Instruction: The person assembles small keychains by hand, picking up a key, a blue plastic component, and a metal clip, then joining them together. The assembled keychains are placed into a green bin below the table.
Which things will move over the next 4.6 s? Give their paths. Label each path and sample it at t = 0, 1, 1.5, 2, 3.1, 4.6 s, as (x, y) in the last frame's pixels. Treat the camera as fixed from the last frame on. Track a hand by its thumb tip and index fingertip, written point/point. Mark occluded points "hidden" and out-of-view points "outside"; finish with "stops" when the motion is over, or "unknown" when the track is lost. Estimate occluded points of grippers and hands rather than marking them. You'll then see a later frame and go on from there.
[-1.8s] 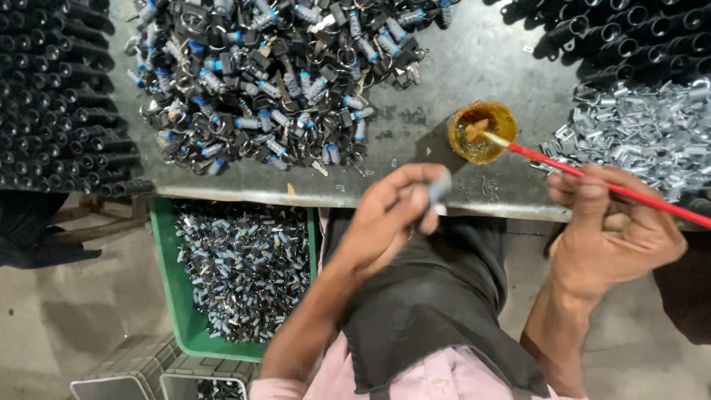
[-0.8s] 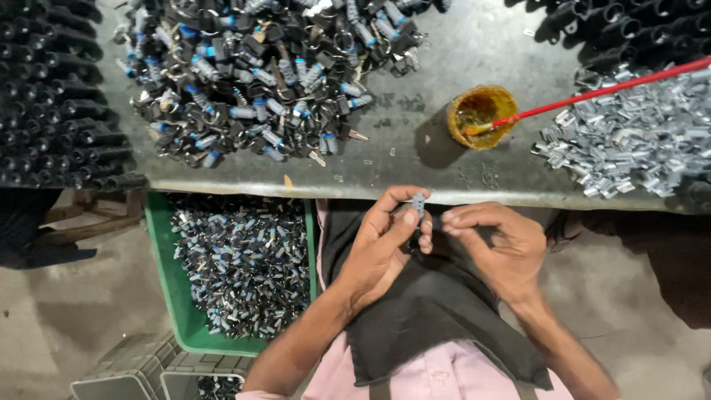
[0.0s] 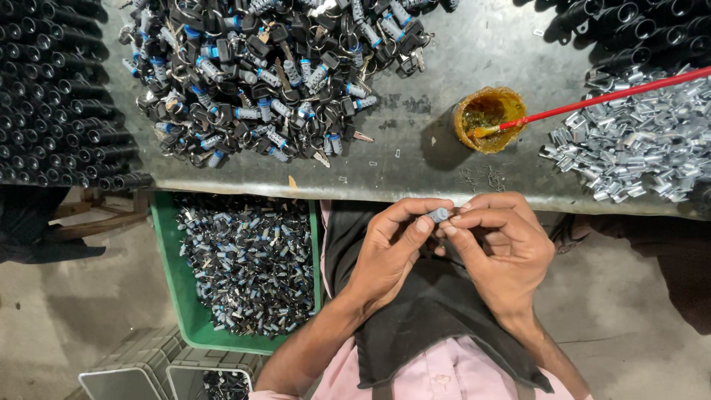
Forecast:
red-handled brush: (593, 101) (593, 101) (597, 141) (609, 187) (607, 100) (607, 100)
lock cylinder with keys: (437, 217) (445, 229) (444, 181) (439, 170) hidden hidden
lock cylinder with keys: hidden hidden hidden hidden (371, 170) (429, 211)
left hand: (428, 221)/(445, 208) (437, 231)/(455, 225) (432, 183)/(437, 174) (424, 166)/(438, 163) (372, 180)/(384, 159) (428, 218)/(433, 203)
right hand: (453, 228)/(460, 222) (448, 241)/(473, 221) (574, 135)/(578, 125) (592, 176)/(591, 174) (448, 213)/(457, 175) (443, 220)/(450, 217)

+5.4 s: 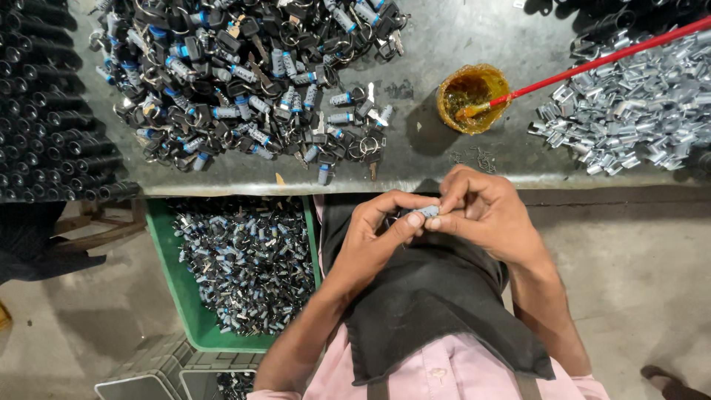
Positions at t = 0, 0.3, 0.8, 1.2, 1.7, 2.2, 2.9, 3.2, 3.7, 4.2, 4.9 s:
red-handled brush: (585, 67) (585, 67) (591, 63) (596, 43) (593, 117) (592, 125) (578, 75) stops
lock cylinder with keys: (427, 212) (424, 214) (410, 172) (433, 150) (427, 140) (399, 233) hidden hidden hidden hidden hidden
lock cylinder with keys: hidden hidden hidden hidden hidden hidden hidden hidden hidden (402, 180) (424, 194)
left hand: (420, 217)/(431, 208) (411, 218)/(427, 209) (400, 179)/(405, 168) (417, 157)/(428, 149) (410, 144)/(425, 139) (398, 235)/(403, 221) (386, 134)/(387, 102) (377, 148)/(371, 122) (355, 147)/(351, 132) (400, 190)/(407, 171) (415, 200)/(431, 185)
right hand: (433, 221)/(446, 213) (430, 224)/(446, 210) (560, 108)/(593, 85) (559, 86)/(619, 17) (594, 100)/(591, 100) (569, 119)/(568, 111) (448, 200)/(446, 168) (457, 197)/(450, 186) (432, 174)/(438, 166) (442, 183)/(447, 176) (430, 204)/(447, 191)

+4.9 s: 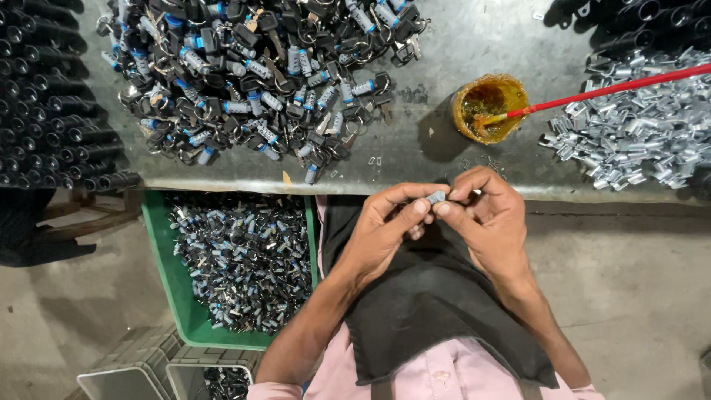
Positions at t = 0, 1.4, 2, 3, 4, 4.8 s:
red-handled brush: (593, 93) (593, 93) (593, 93) (593, 93) (603, 131) (598, 132)
lock cylinder with keys: hidden hidden (360, 132) (423, 204) (437, 189) (378, 247)
left hand: (426, 205)/(441, 191) (325, 182)/(323, 170) (349, 111)/(361, 107) (417, 210)/(430, 198) (424, 195)/(428, 185) (375, 248)/(382, 236)
right hand: (439, 210)/(457, 197) (443, 205)/(442, 177) (452, 210)/(452, 199) (436, 212)/(443, 206) (568, 117)/(575, 105) (535, 160)/(539, 142)

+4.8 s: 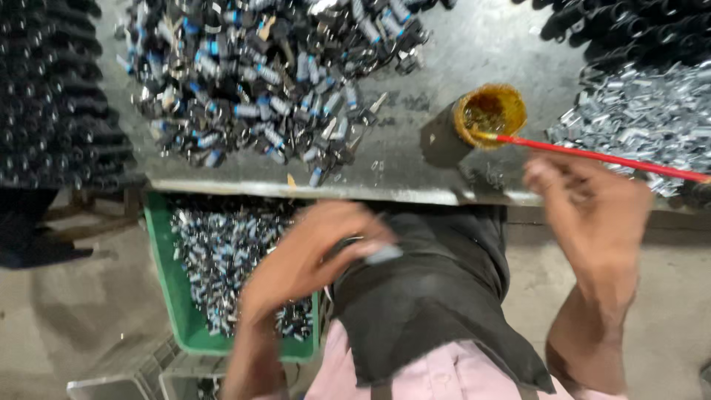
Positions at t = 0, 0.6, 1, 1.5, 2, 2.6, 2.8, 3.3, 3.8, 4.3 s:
red-handled brush: (589, 154) (589, 154) (589, 154) (589, 154) (589, 154) (589, 154) (589, 154) (589, 154) (596, 135) (592, 170)
lock cylinder with keys: hidden (354, 154) (401, 199) (413, 205) (426, 196) (435, 203) (437, 205) (443, 208) (442, 173) (441, 157)
left hand: (377, 254)/(384, 243) (358, 161)/(348, 151) (405, 199)/(415, 202) (431, 210)/(430, 209) (421, 202)/(430, 187) (430, 207)/(441, 198) (431, 208)/(444, 198) (434, 210)/(449, 200) (428, 179)/(437, 170) (425, 162)/(440, 154)
right hand: (530, 169)/(534, 153) (433, 211)/(435, 176) (445, 216)/(447, 208) (442, 216)/(449, 210) (448, 212)/(456, 205) (449, 212)/(456, 205) (450, 213)/(458, 207) (454, 214)/(464, 210) (571, 138)/(577, 129) (586, 158)/(588, 155)

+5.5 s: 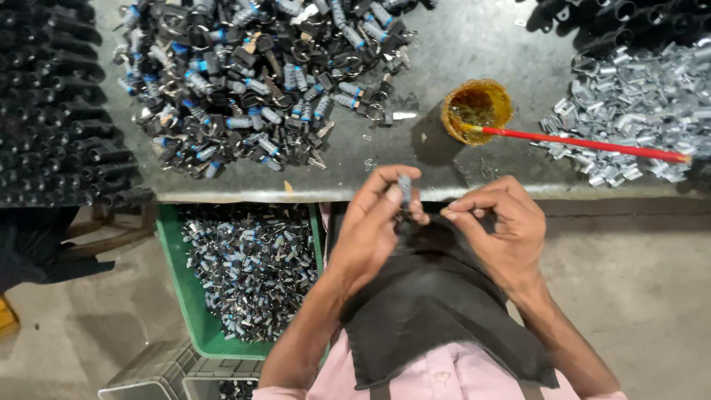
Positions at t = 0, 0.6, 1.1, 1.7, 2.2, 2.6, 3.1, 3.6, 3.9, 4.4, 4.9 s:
red-handled brush: (575, 142) (575, 142) (575, 142) (588, 167) (580, 93) (580, 93) (580, 93) (580, 93) (580, 93) (580, 93) (589, 147)
lock cylinder with keys: (404, 193) (428, 205) (435, 211) (431, 149) hidden hidden hidden hidden hidden hidden hidden
lock cylinder with keys: hidden hidden hidden hidden hidden hidden (325, 140) (415, 192) (421, 195) (425, 195) (428, 143)
left hand: (395, 191)/(408, 177) (417, 209)/(431, 198) (421, 217)/(436, 205) (411, 156)/(423, 150) (310, 255)/(310, 243) (345, 93)/(350, 82) (337, 143)/(329, 132) (399, 190)/(416, 181) (406, 194)/(422, 190) (413, 205)/(425, 190) (411, 152)/(422, 149)
right hand: (448, 209)/(457, 201) (437, 213)/(444, 203) (468, 220)/(506, 172) (607, 162)/(599, 161) (488, 193)/(488, 170) (441, 199)/(450, 167) (451, 212)/(449, 201) (433, 203)/(440, 197) (436, 201)/(443, 196) (502, 171)/(533, 128) (607, 141)/(598, 146)

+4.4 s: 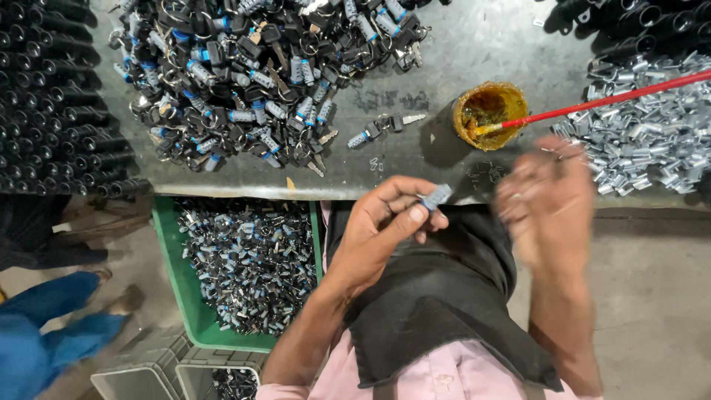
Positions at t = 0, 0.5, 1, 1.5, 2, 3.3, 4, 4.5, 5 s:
red-handled brush: (593, 104) (607, 160) (590, 138) (590, 138) (590, 138) (590, 138) (594, 140) (604, 176) (604, 90)
lock cylinder with keys: (433, 200) (437, 147) hidden hidden hidden hidden hidden hidden hidden
lock cylinder with keys: (363, 137) (363, 137) (363, 137) (363, 148) (415, 210) (428, 216) (429, 161) (395, 260) hidden
left hand: (421, 211)/(433, 195) (420, 156)/(430, 152) (354, 239)/(351, 229) (356, 158)/(346, 150) (409, 211)/(430, 199) (419, 217)/(433, 211) (414, 161)/(426, 157) (386, 247)/(379, 243) (432, 17)/outside
right hand: (513, 179)/(546, 136) (624, 153)/(613, 157) (521, 183)/(522, 163) (447, 201)/(458, 166) (446, 220)/(453, 210) (441, 227)/(446, 219) (584, 133)/(585, 130) (600, 161)/(602, 159) (492, 208)/(496, 181)

